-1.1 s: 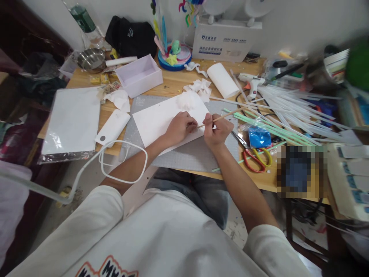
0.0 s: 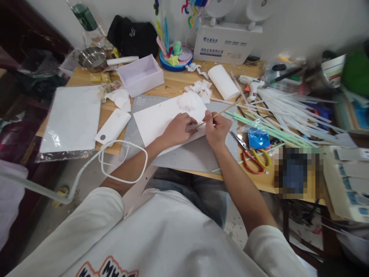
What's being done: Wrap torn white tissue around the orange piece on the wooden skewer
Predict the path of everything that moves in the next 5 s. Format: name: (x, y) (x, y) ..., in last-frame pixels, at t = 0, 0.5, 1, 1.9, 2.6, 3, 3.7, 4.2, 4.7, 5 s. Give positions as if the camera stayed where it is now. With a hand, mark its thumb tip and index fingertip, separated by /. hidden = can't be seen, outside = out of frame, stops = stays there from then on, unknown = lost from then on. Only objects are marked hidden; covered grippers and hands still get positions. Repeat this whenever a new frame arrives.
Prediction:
torn white tissue piece: hidden hidden hidden (202, 85) (195, 73) (197, 150) (190, 129) (195, 127) stops
left hand: (195, 130)/(197, 126) (191, 127)/(196, 126) (194, 128)/(196, 127) (202, 88)/(201, 85) (195, 78)/(194, 79) (195, 147)/(200, 143) (190, 135)/(194, 129) (193, 130)/(196, 131) (193, 128)/(197, 129) (194, 127)/(197, 128)
right hand: (208, 110)/(204, 124) (209, 112)/(204, 126) (213, 111)/(207, 124) (211, 111)/(205, 124) (212, 110)/(206, 124) (215, 109)/(207, 121) (208, 110)/(203, 124) (213, 109)/(206, 123) (217, 111)/(208, 123) (209, 114)/(205, 127)

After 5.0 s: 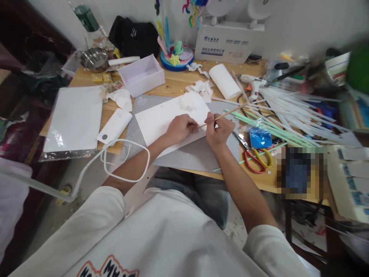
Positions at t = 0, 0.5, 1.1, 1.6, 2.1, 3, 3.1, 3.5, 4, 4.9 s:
torn white tissue piece: hidden hidden hidden (208, 75) (211, 65) (197, 134) (197, 133) (194, 130) (195, 128) (197, 126)
left hand: (195, 127)/(198, 127) (192, 124)/(198, 124) (190, 116)/(195, 114) (210, 80)/(205, 79) (207, 65)/(208, 69) (193, 136)/(198, 138) (193, 134)/(198, 135) (192, 133)/(196, 135) (192, 133)/(195, 135) (195, 126)/(195, 129)
right hand: (210, 113)/(206, 127) (202, 113)/(205, 128) (222, 108)/(211, 121) (220, 108)/(209, 121) (220, 109)/(210, 121) (213, 112)/(205, 124) (214, 112)/(206, 125) (211, 112)/(204, 124) (219, 108)/(208, 120) (205, 117)/(205, 129)

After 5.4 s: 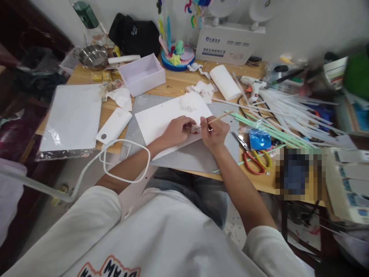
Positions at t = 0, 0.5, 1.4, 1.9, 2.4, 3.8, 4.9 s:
wooden skewer with orange piece: (215, 120) (217, 117) (230, 117) (230, 118) (223, 120) (220, 123) (216, 123)
left hand: (189, 129)/(195, 126) (196, 131)/(196, 127) (194, 127)/(195, 127) (192, 123)/(193, 123) (191, 136)/(192, 136) (191, 129)/(192, 130) (191, 129)/(192, 131)
right hand: (202, 118)/(205, 130) (207, 113)/(204, 126) (227, 110)/(213, 121) (228, 111)/(213, 121) (217, 115)/(207, 126) (211, 119)/(205, 130) (204, 121)/(203, 132)

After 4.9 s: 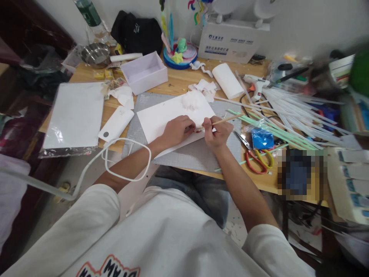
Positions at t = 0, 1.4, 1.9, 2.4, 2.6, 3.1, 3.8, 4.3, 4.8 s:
wooden skewer with orange piece: (219, 122) (235, 116) (233, 115) (232, 115) (232, 115) (228, 118) (226, 116) (220, 117) (221, 118)
torn white tissue piece: hidden hidden (193, 86) (193, 86) (191, 87) (193, 87) (187, 96) (191, 143) (197, 130)
left hand: (193, 128)/(194, 129) (188, 125)/(190, 118) (188, 82)/(193, 81) (187, 86)/(189, 88) (185, 81)/(188, 83) (188, 89)/(189, 92) (187, 97)/(185, 93) (189, 140)/(191, 140) (190, 132)/(195, 131)
right hand: (206, 119)/(205, 130) (234, 109)/(219, 120) (231, 108)/(218, 120) (229, 108)/(216, 120) (228, 108)/(216, 121) (223, 110)/(213, 122) (222, 111)/(212, 123) (211, 114)/(204, 126) (212, 114)/(205, 126)

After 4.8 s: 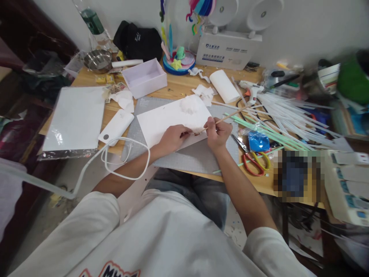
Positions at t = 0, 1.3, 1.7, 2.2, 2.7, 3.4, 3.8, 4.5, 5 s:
wooden skewer with orange piece: (219, 122) (216, 124) (212, 126) (199, 117) (222, 121) (217, 120) (222, 122) (227, 121) (220, 119)
left hand: (189, 135)/(194, 134) (191, 133)/(193, 134) (192, 132)/(193, 133) (188, 134)/(191, 131) (196, 139)/(194, 128) (191, 132)/(192, 128) (197, 131)/(193, 127) (200, 130)/(194, 126) (197, 128)/(193, 128)
right hand: (209, 118)/(203, 129) (205, 121)/(204, 133) (200, 124)/(203, 135) (188, 121)/(195, 131) (217, 114)/(207, 124) (207, 117)/(205, 130) (215, 115)/(208, 127) (221, 114)/(212, 126) (214, 113)/(208, 126)

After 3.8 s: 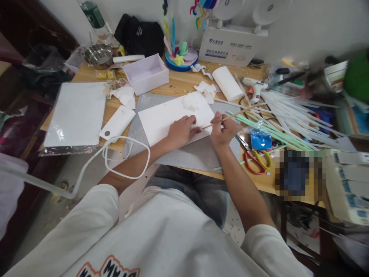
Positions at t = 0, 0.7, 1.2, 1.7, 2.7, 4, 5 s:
left hand: (198, 129)/(195, 125) (201, 128)/(195, 123) (199, 126)/(195, 125) (199, 126)/(195, 125) (201, 126)/(195, 125) (192, 127)/(192, 123) (211, 87)/(212, 87)

